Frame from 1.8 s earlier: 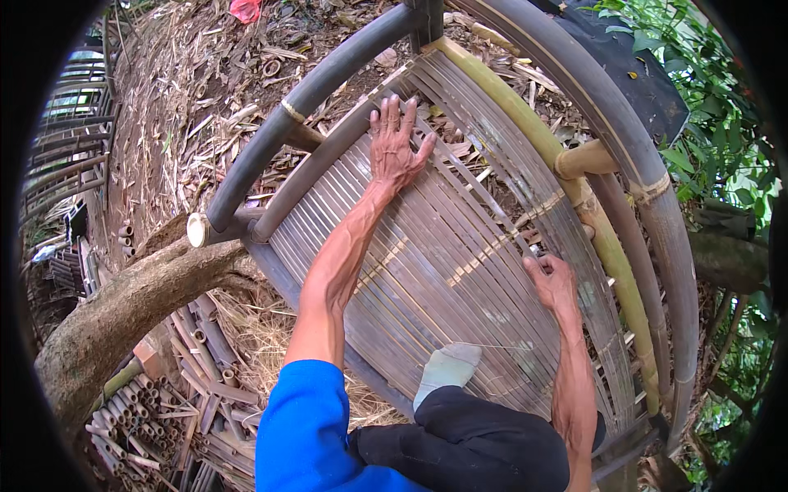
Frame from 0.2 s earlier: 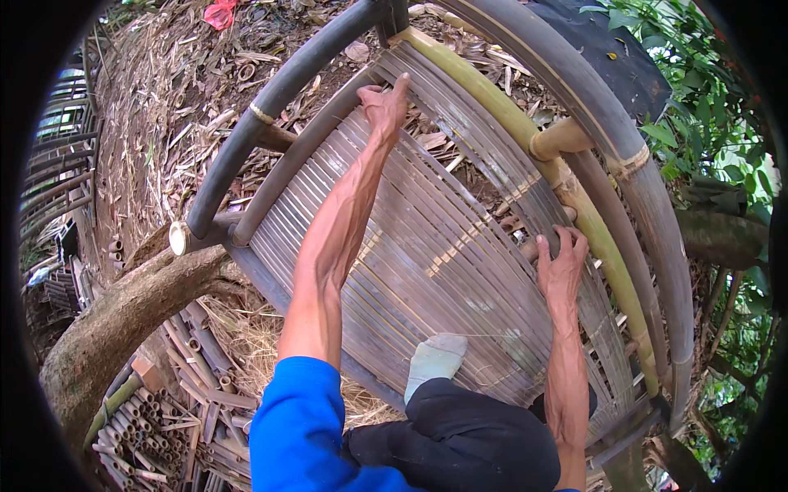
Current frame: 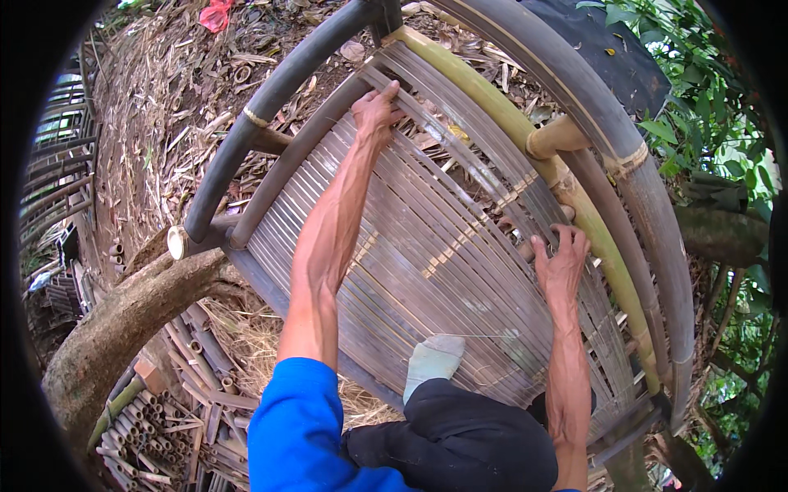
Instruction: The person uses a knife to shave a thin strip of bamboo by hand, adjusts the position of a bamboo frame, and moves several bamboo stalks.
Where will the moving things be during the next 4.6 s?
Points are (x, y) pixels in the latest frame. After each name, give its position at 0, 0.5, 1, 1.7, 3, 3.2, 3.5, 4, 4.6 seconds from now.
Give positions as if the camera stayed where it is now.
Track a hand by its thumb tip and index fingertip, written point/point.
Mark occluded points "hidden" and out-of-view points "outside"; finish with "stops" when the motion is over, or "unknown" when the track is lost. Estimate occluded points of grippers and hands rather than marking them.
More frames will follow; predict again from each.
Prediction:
gray bamboo slat with white patches: (492, 191) (489, 201) (499, 216) (499, 215) (474, 210) (480, 217) (481, 224) (487, 229) (495, 212)
left hand: (397, 81)/(394, 87) (388, 98)/(348, 96) (409, 123)/(393, 96) (407, 128)/(402, 105) (410, 129)/(394, 128) (410, 126)/(396, 123) (407, 129)/(394, 125) (407, 137)/(400, 130) (413, 125)/(406, 127)
right hand: (537, 241)/(556, 227) (513, 239)/(526, 236) (528, 268)/(545, 272) (533, 264)/(543, 267) (520, 260)/(530, 262) (521, 263)/(531, 267) (520, 268)/(530, 269) (525, 279)/(535, 279) (415, 129)/(426, 134)

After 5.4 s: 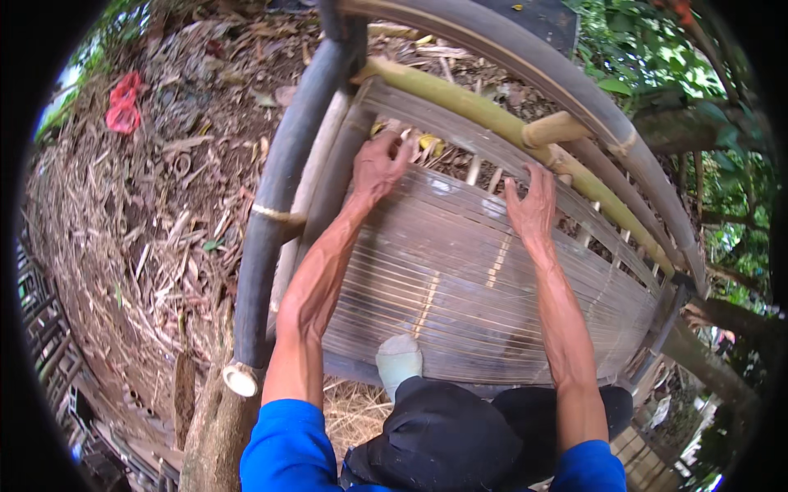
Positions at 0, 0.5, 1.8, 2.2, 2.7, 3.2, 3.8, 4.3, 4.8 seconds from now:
gray bamboo slat: hidden hidden (534, 184) (525, 184) (519, 188) (523, 189) (524, 201) hidden hidden
left hand: (410, 141)/(401, 149) (380, 124)/(354, 129) (462, 178)/(446, 159) (451, 166)/(434, 135) (480, 179)/(443, 161) (470, 169)/(451, 149) (449, 151)/(432, 121) (426, 136)/(415, 117) (439, 155)/(424, 137)
right hand: (508, 182)/(524, 163) (514, 210)/(532, 205) (550, 219)/(563, 213) (541, 207)/(556, 195) (568, 220)/(581, 222) (574, 220)/(585, 218) (551, 201)/(558, 193) (554, 200)/(567, 199) (565, 208)/(576, 208)

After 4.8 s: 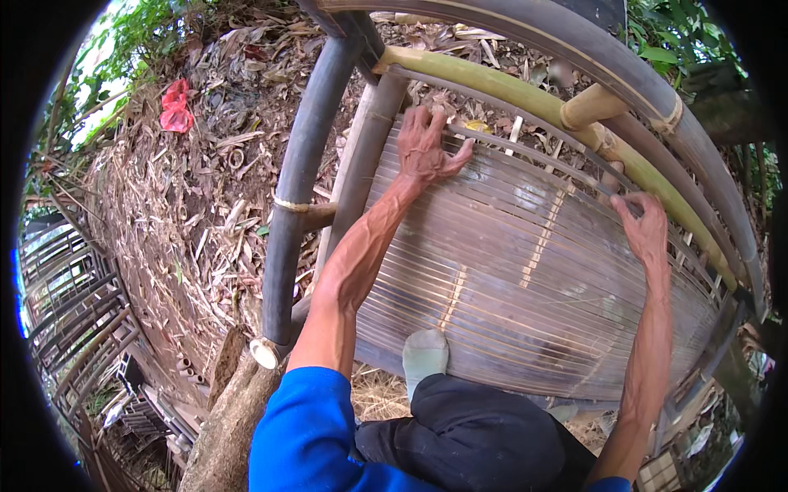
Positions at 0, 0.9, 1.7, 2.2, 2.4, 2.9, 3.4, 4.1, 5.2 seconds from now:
long thin bamboo strip: (591, 155) (584, 173) (600, 194) (600, 194) (600, 194) (600, 194) (587, 181) (596, 194) (679, 220)
left hand: (465, 140)/(446, 121) (459, 140)/(454, 116) (450, 131)/(430, 118) (474, 140)/(441, 122) (481, 170)/(462, 123) (588, 191)/(586, 149) (571, 198)/(574, 162) (608, 235)/(617, 221) (668, 357)/(669, 346)
right hand: (610, 199)/(625, 199) (608, 199)/(626, 200) (593, 288)/(626, 279) (575, 304)/(609, 298) (575, 304)/(608, 298) (596, 301)/(623, 291) (609, 276)/(628, 268) (644, 256)/(658, 258) (633, 387)/(663, 360)

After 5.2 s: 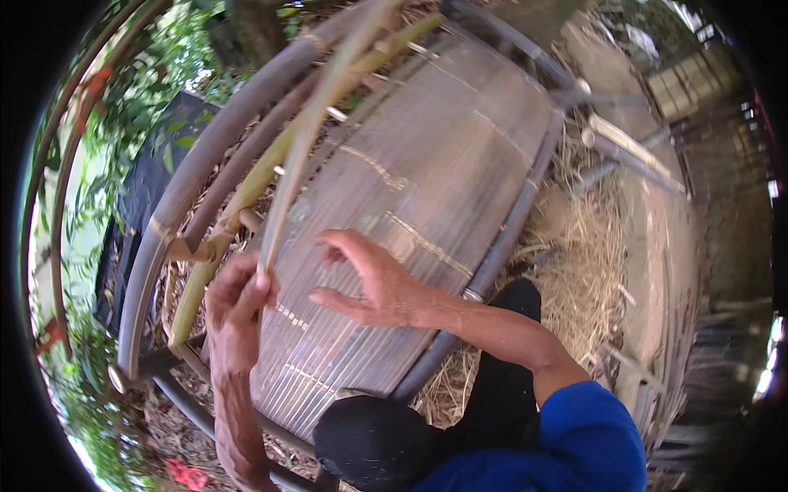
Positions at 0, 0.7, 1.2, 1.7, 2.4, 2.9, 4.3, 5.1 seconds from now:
long thin bamboo strip: (308, 129) (392, 123) (408, 157) (437, 153) (435, 152) (434, 150) (436, 143) (428, 154)
machete with black handle: hidden (549, 254) (549, 254) (535, 261) (572, 244) (557, 233) (548, 223) (548, 226)
left hand: (264, 276)/(271, 261) (592, 195)/(601, 162) (542, 182)/(547, 179) (532, 176)/(536, 175) (530, 184)/(533, 182) (533, 185)/(537, 184) (536, 182)/(530, 178) (528, 186)/(527, 181)
right hand: (316, 297)/(318, 239) (583, 237)/(580, 228) (603, 245)/(607, 248) (506, 268)/(522, 272) (555, 259)/(564, 260) (546, 242)/(553, 247) (535, 244)/(539, 250) (535, 248)/(538, 254)

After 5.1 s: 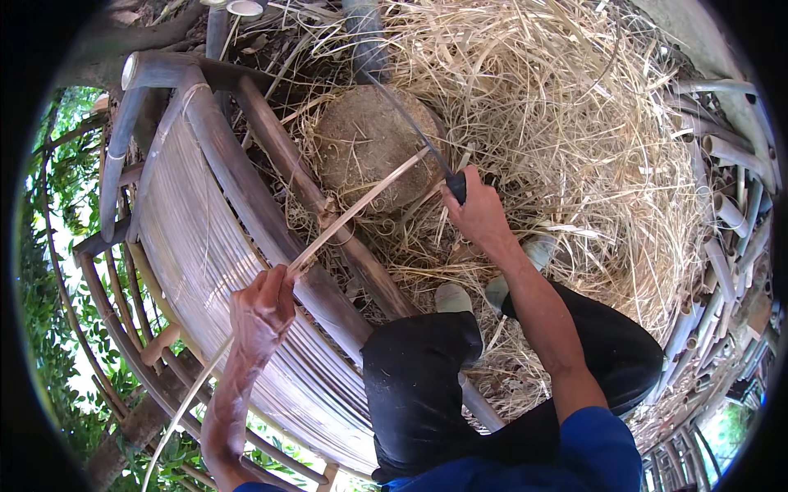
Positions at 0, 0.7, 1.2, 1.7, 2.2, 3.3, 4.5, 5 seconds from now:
long thin bamboo strip: (273, 289) (259, 271) (264, 271) (267, 268) (253, 285) (284, 298) (156, 370) (133, 436)
machete with black handle: (416, 132) (424, 118) (506, 126) (426, 125) (409, 155) (367, 167) (329, 101) (307, 167)
left hand: (291, 272)/(284, 268) (280, 261)/(279, 243) (283, 261)/(282, 239) (294, 252)/(288, 239) (275, 271)/(272, 254) (291, 301)/(279, 265) (201, 367)/(184, 365) (92, 451)/(90, 436)
right hand: (444, 190)/(461, 179) (440, 186)/(459, 171) (446, 187)/(474, 171) (446, 188)/(466, 173) (438, 211)/(454, 195) (414, 220)/(429, 199) (350, 308)/(370, 260) (380, 341)/(403, 300)

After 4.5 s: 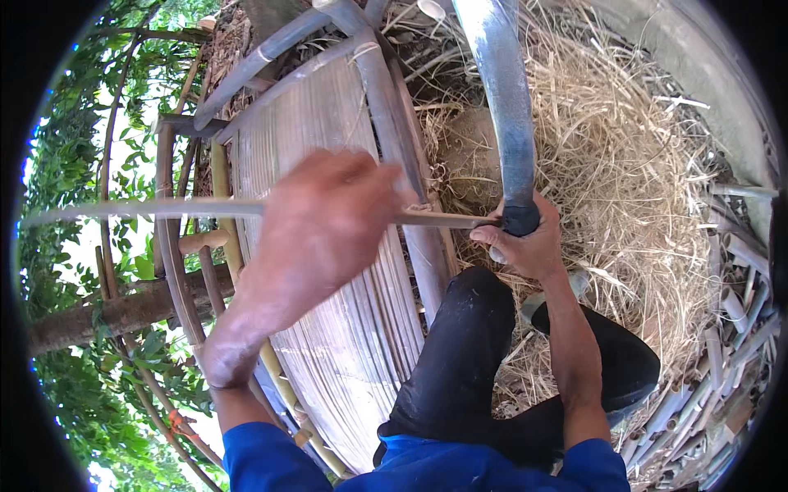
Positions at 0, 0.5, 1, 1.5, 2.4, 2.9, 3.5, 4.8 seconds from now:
long thin bamboo strip: (277, 209) (187, 261) (277, 280) (352, 323) (374, 288) (375, 313) (369, 288) (400, 272)
machete with black handle: (508, 105) (517, 127) (486, 216) (320, 345) (529, 201) (360, 278) (452, 195) (474, 149)
left hand: (382, 202)/(370, 192) (87, 270)/(102, 252) (109, 416)/(133, 388) outside/(223, 480) (162, 489)/(203, 473) (188, 490)/(232, 486) (167, 484)/(205, 470) (180, 481)/(193, 470)
right hand: (476, 233)/(496, 209) (494, 259)/(520, 234) (511, 280)/(527, 264) (439, 348)/(457, 319) (534, 235)/(547, 232) (458, 316)/(464, 295) (495, 242)/(509, 233) (507, 203)/(522, 198)

